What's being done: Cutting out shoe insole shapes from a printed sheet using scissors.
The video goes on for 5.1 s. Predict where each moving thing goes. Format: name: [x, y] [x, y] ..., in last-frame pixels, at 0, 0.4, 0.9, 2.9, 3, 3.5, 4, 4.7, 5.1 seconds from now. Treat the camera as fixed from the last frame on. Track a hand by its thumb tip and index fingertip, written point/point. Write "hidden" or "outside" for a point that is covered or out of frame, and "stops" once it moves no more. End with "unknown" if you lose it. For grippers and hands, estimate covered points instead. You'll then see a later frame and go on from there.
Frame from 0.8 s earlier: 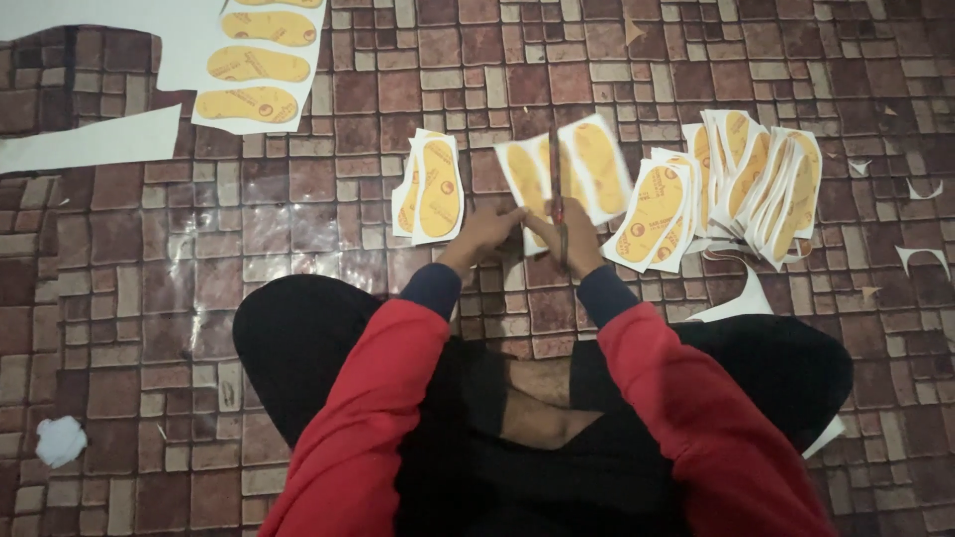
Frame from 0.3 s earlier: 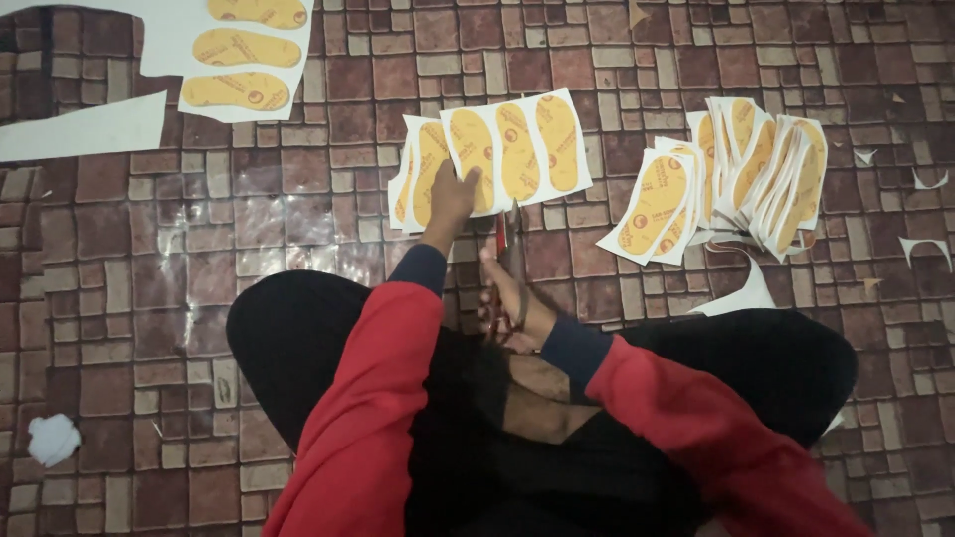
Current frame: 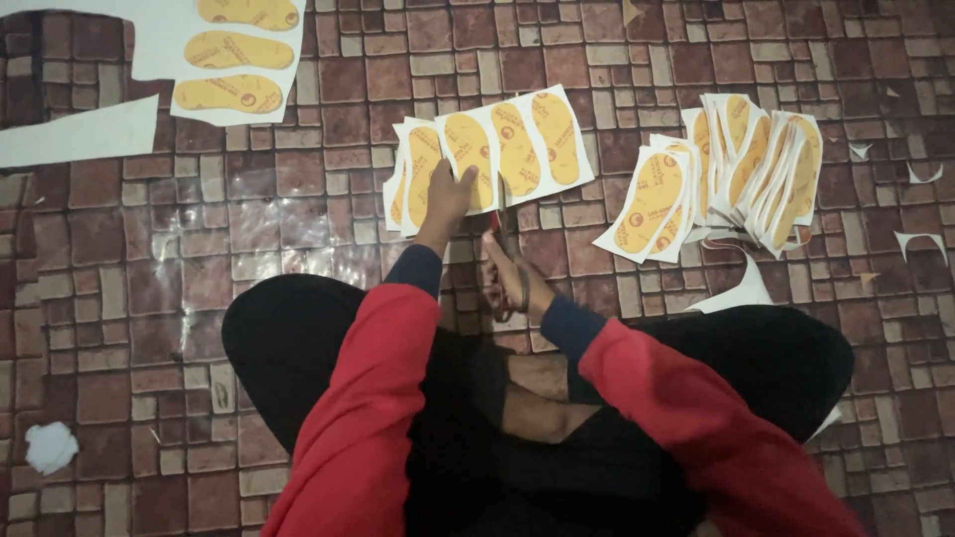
scissors with red pivot: [500, 239] [506, 228] [513, 221] [532, 181] [528, 176] [547, 203] [540, 193] [534, 193] [536, 202]
yellow insole on white backing: [467, 157] [469, 159] [479, 166] [495, 188] [490, 182] [432, 158] [419, 169] stops
yellow insole on white backing: [515, 149] [516, 150] [528, 160] [549, 180] [549, 180] [549, 180] [541, 179] [524, 163] [514, 164]
yellow insole on white backing: [557, 139] [557, 140] [569, 148] [584, 184] [584, 184] [584, 184] [584, 184] [551, 177] [545, 182]
left hand: [475, 166]/[454, 161] [480, 168]/[457, 164] [488, 178]/[470, 173] [502, 197]/[493, 187] [500, 192]/[491, 178] [437, 176]/[410, 148] [523, 206]/[510, 200] [520, 192]/[503, 192] [512, 181]/[488, 163]
right hand: [486, 234]/[486, 270] [494, 222]/[495, 263] [508, 207]/[503, 251] [571, 199]/[530, 205] [538, 196]/[527, 207] [535, 233]/[558, 222] [532, 221]/[551, 212] [511, 222]/[529, 213] [503, 216]/[525, 214]

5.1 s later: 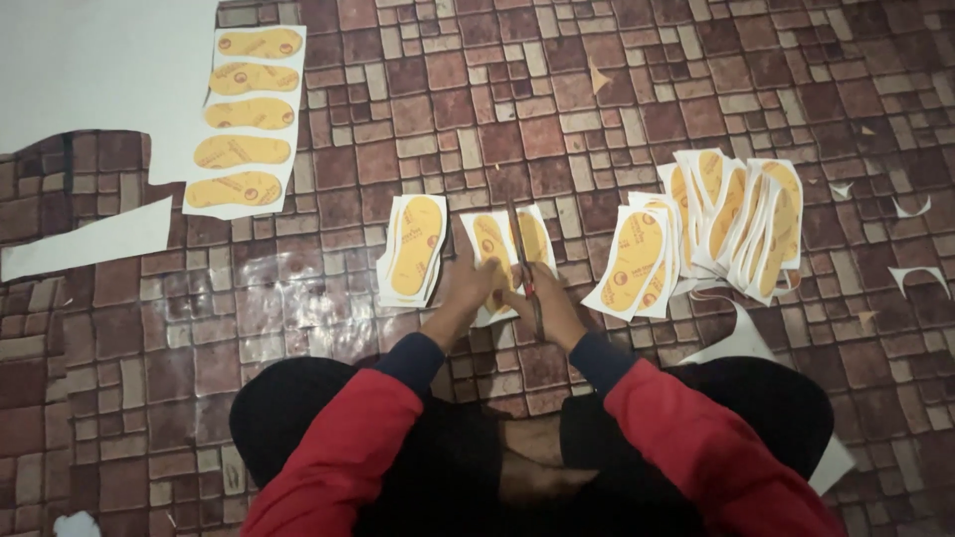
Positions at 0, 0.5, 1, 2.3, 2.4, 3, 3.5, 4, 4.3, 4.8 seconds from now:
scissors with red pivot: [525, 272] [513, 304] [507, 295] [518, 275] [519, 277] [528, 275] [566, 257] [542, 260] [531, 270] [521, 266]
yellow insole on white backing: [491, 261] [462, 233] [471, 245] [481, 267] [482, 270] [496, 283] [517, 280] [502, 273] [419, 246] [455, 269]
yellow insole on white backing: [533, 251] [496, 214] [512, 225] [523, 244] [526, 246] [541, 259] [547, 276] [493, 271] hidden hidden
small stack of yellow insole cutouts: [410, 252] [410, 252] [410, 252] [410, 252] [410, 252] [410, 252] [410, 252] [410, 252] [410, 252] [445, 261]
left hand: [501, 254]/[478, 235] [467, 232]/[447, 227] [476, 231]/[453, 225] [496, 249]/[479, 239] [494, 248]/[479, 238] [514, 266]/[497, 256] [522, 272]/[514, 257] [505, 257]/[493, 240] [418, 234]/[394, 220] [459, 246]/[420, 238]
right hand: [495, 288]/[516, 282] [502, 313]/[499, 348] [499, 291]/[495, 325] [524, 278]/[518, 304] [511, 273]/[516, 307] [505, 253]/[512, 278] [533, 276]/[553, 286] [511, 284]/[520, 277] [521, 285]/[532, 268] [502, 287]/[518, 271]

